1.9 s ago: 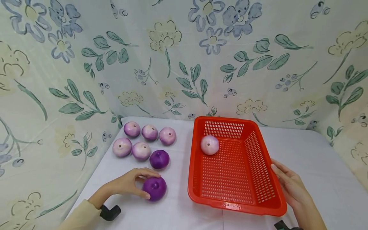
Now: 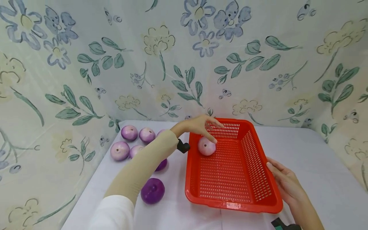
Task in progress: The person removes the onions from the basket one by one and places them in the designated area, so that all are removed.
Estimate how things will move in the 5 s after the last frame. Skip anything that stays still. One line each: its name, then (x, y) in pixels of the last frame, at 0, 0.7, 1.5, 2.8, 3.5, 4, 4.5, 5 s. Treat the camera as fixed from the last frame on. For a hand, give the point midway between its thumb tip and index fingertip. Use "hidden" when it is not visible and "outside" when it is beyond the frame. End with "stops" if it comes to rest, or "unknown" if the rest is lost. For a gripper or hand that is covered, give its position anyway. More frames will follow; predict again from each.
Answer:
pale pink-white onion: (207, 146) (207, 146) (207, 146) (214, 144) (219, 141) (203, 133) (184, 136) (161, 147)
left hand: (223, 135) (218, 140) (215, 143) (221, 142) (223, 137) (207, 129) (187, 131) (163, 142)

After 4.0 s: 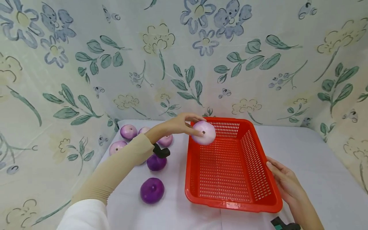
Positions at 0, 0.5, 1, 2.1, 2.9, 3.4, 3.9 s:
pale pink-white onion: (204, 133) (184, 136) (161, 147) (128, 168) (123, 179) stops
left hand: (207, 128) (187, 131) (163, 142) (130, 164) (126, 173) (126, 173) (124, 172)

